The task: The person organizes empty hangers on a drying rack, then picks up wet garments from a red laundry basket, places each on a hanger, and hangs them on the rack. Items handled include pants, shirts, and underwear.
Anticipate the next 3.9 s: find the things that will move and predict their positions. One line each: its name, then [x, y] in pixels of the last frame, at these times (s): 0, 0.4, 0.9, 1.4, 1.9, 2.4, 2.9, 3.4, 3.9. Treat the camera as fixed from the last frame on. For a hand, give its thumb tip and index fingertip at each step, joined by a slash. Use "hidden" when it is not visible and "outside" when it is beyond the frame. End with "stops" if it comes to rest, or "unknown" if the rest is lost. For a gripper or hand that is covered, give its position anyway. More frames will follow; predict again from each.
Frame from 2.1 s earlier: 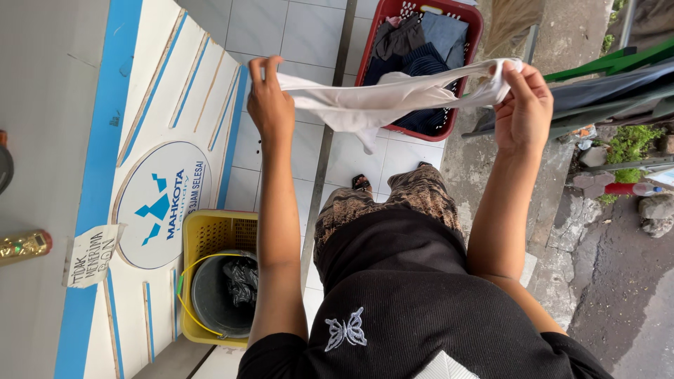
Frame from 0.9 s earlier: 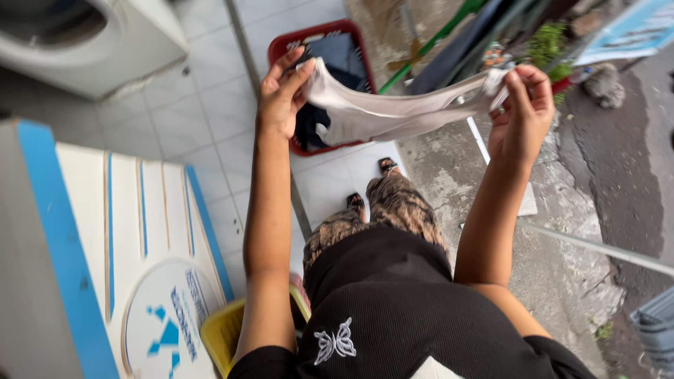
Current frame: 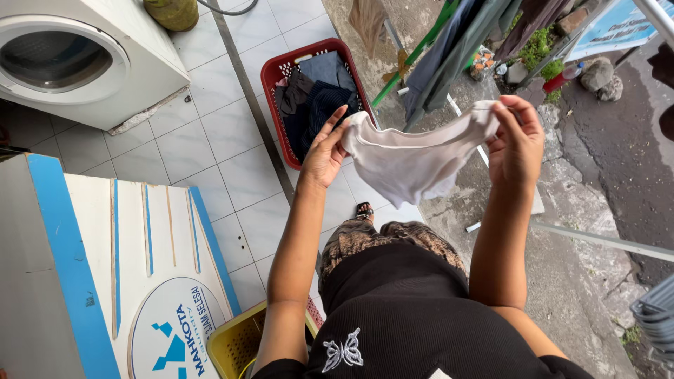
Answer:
white underwear: [416, 165] [426, 169] [514, 234] [515, 227] [522, 224] [537, 222] [500, 204] [487, 191] [494, 206]
gray plastic hanger: hidden hidden hidden hidden [655, 269] [629, 242] [552, 199] [532, 168] [533, 174]
left hand: [339, 123]/[340, 107] [383, 127]/[380, 111] [482, 152]/[483, 150] [495, 172]/[497, 158] [501, 157]/[505, 145] [491, 145]/[496, 123] [463, 124]/[467, 95] [469, 151]/[486, 124] [471, 163]/[473, 143]
right hand: [503, 106]/[507, 100] [511, 163]/[512, 159] [646, 282]/[660, 290] [627, 264]/[639, 275] [647, 283]/[664, 291] [645, 287]/[647, 277] [597, 236]/[597, 228] [570, 200]/[569, 192] [581, 202]/[579, 192]

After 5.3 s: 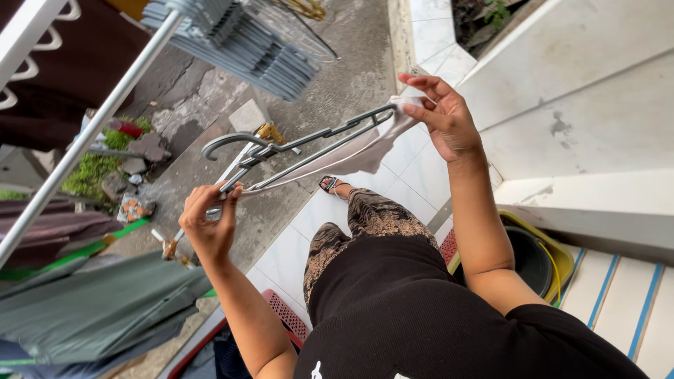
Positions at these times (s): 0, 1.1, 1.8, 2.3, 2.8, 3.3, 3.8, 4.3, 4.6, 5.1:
white underwear: [348, 158] [388, 171] [386, 166] [380, 166] [372, 173] [367, 173] [363, 174] [358, 177] [336, 168] [269, 190]
gray plastic hanger: [290, 153] [350, 155] [362, 162] [366, 156] [364, 150] [364, 155] [356, 156] [338, 149] [326, 133] [250, 176]
left hand: [238, 186]/[233, 181] [299, 177]/[293, 171] [318, 180]/[313, 173] [317, 175]/[310, 169] [322, 172]/[315, 165] [320, 173]/[314, 165] [311, 178]/[303, 173] [299, 182]/[290, 178] [288, 178]/[279, 175] [240, 231]/[231, 232]
right hand: [410, 107]/[414, 83] [468, 130]/[474, 101] [434, 146]/[437, 124] [430, 141]/[435, 111] [431, 144]/[429, 126] [424, 146]/[413, 136] [408, 152]/[406, 141] [389, 136]/[398, 114] [378, 107]/[381, 100] [279, 132]/[278, 127]

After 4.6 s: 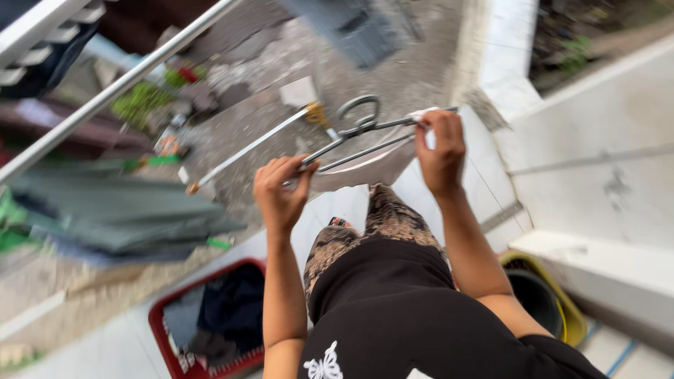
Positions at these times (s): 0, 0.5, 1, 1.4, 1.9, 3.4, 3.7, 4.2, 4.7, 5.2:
white underwear: [363, 169] [281, 182] [209, 258] [223, 267] [238, 277] [240, 219] [225, 191] [190, 166] [109, 234] [109, 234]
gray plastic hanger: [363, 135] [283, 154] [210, 232] [215, 231] [211, 231] [230, 149] [196, 127] [141, 139] hidden hidden
left hand: [316, 166]/[309, 161] [259, 201]/[251, 200] [198, 285]/[193, 289] [201, 288]/[193, 293] [200, 286]/[194, 291] [173, 199]/[129, 194] [190, 200]/[144, 200] [197, 219]/[165, 219] [248, 330]/[219, 355] outside
right hand: [419, 124]/[424, 118] [320, 122]/[321, 118] [232, 185]/[220, 183] [248, 177]/[237, 172] [246, 185]/[231, 181] [272, 159]/[268, 156] [224, 141]/[227, 144] [156, 149]/[173, 148] [175, 301]/[160, 300] [258, 330]/[246, 325]

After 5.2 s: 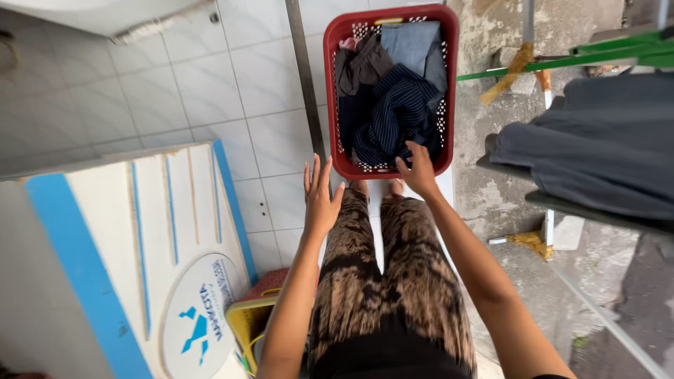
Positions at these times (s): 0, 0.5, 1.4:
gray-brown garment: [361, 64] [361, 64] [413, 171]
left hand: [343, 184]/[330, 157] [336, 159]/[327, 142] [319, 169]/[330, 140]
right hand: [394, 154]/[405, 136] [362, 81]/[378, 56] [427, 267]/[427, 258]

